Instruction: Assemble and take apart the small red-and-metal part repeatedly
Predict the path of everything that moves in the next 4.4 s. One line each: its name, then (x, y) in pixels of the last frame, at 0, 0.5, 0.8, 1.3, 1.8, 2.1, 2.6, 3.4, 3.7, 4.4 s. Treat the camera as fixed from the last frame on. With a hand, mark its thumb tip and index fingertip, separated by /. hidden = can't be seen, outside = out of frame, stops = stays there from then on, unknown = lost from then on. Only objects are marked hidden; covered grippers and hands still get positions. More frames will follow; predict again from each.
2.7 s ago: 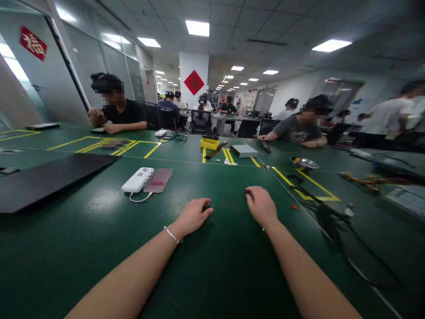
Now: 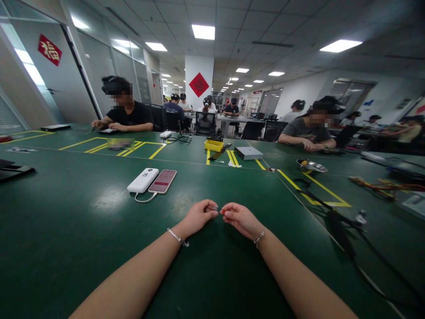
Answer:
left hand: (218, 214)/(219, 209) (218, 220)/(217, 213) (218, 220)/(214, 213) (216, 213)/(221, 211) (219, 216)/(219, 212) (219, 217)/(213, 212) (218, 214)/(222, 209) (216, 211)/(221, 207) (218, 217)/(221, 211) (215, 205)/(218, 209)

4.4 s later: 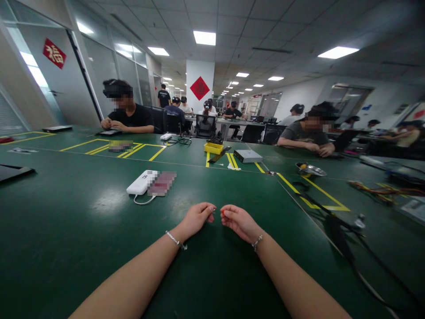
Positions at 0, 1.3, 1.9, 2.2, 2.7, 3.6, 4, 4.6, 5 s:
small orange-red plastic cap: (222, 214) (219, 212) (217, 208) (217, 209) (216, 209) hidden hidden (294, 214) (294, 214)
small metal part with red base: (214, 210) (218, 214) (215, 211) (215, 211) (215, 212) hidden hidden (293, 212) (293, 212)
left hand: (214, 207)/(217, 212) (218, 215)/(219, 216) (216, 211)/(218, 212) (216, 211)/(218, 213) (214, 214)/(217, 208) (217, 216)/(219, 206) (217, 218)/(220, 209) (214, 222)/(216, 208) (214, 223)/(217, 212)
right hand: (225, 212)/(223, 212) (220, 212)/(221, 211) (221, 211)/(216, 208) (220, 212)/(216, 209) (220, 213)/(215, 209) (283, 204)/(281, 203) (297, 213)/(297, 214) (215, 227)/(212, 211) (255, 205)/(255, 198)

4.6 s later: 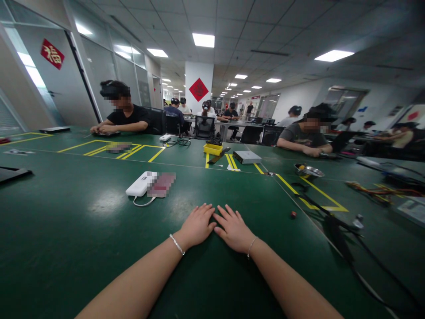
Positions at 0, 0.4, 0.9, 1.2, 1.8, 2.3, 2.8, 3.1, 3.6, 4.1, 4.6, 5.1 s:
small orange-red plastic cap: (294, 215) (294, 215) (294, 215) (294, 215) (294, 215) (294, 215) (269, 215) (253, 215) (224, 214) stops
small metal part with red base: (294, 214) (294, 214) (273, 210) (261, 209) (238, 205) (217, 213) (211, 209) (210, 207) (213, 211) (217, 211) (216, 210) (219, 213)
left hand: (214, 223)/(217, 209) (214, 225)/(217, 213) (214, 225)/(217, 214) (214, 225)/(217, 214) (218, 223)/(218, 208) (218, 217)/(220, 212) (214, 211)/(214, 205) (212, 210)/(214, 204) (214, 212)/(216, 205) (216, 216)/(219, 212) (217, 214)/(219, 215) (218, 217)/(219, 215)
right hand: (215, 228)/(212, 213) (255, 206)/(255, 199) (292, 214)/(295, 214) (293, 215)/(295, 216) (239, 206)/(237, 204) (226, 209)/(225, 206) (288, 212)/(287, 207) (290, 216)/(285, 213) (227, 216)/(228, 213) (229, 211)/(227, 212) (229, 214)/(229, 211) (227, 215)/(226, 210)

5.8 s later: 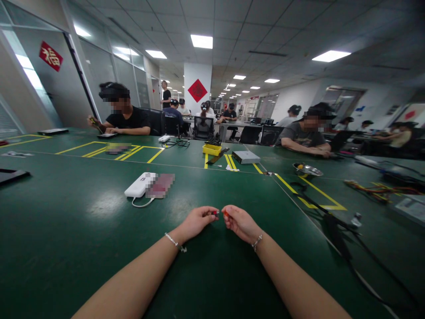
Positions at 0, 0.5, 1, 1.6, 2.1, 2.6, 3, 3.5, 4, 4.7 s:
left hand: (217, 218)/(220, 213) (215, 210)/(218, 219) (216, 213)/(220, 212) (217, 219)/(219, 214) (216, 219)/(216, 213) (215, 220)/(215, 215) (213, 210)/(217, 215) (212, 208)/(215, 213) (215, 218)/(215, 213) (214, 212)/(214, 213)
right hand: (227, 209)/(224, 213) (227, 211)/(224, 211) (228, 209)/(225, 213) (224, 215)/(223, 212) (225, 209)/(223, 212) (222, 220)/(223, 213) (225, 213)/(222, 211) (226, 210)/(224, 213) (224, 218)/(223, 212) (224, 217)/(224, 213)

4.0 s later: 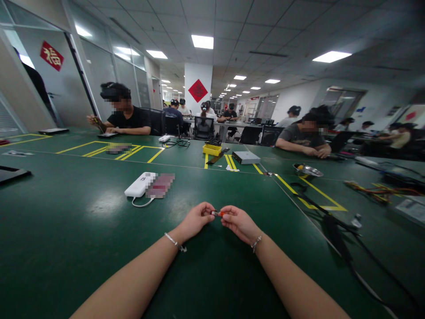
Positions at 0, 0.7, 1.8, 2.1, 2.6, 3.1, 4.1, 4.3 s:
left hand: (215, 218)/(215, 213) (214, 212)/(214, 213) (216, 219)/(216, 214) (215, 218)/(213, 215) (213, 211)/(216, 216) (216, 213)/(216, 222) (216, 217)/(217, 216) (215, 215)/(215, 215)
right hand: (223, 218)/(223, 212) (224, 217)/(223, 213) (224, 214)/(223, 212) (224, 217)/(223, 212) (224, 213)/(223, 212) (219, 217)/(220, 214) (219, 213)/(220, 213) (220, 209)/(217, 209)

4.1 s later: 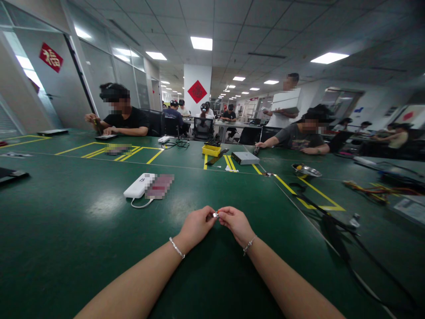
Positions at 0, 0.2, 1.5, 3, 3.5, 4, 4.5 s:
small orange-red plastic cap: (218, 214) (218, 213) (215, 210) (290, 214) stops
small metal part with red base: (216, 215) (215, 214) (212, 210) (292, 212) (292, 212) hidden hidden
right hand: (218, 214)/(219, 213) (219, 210)/(216, 210) (219, 211)/(214, 208) (257, 200)/(261, 191) (223, 219)/(220, 210) (288, 214)/(284, 207) (287, 211)/(284, 209)

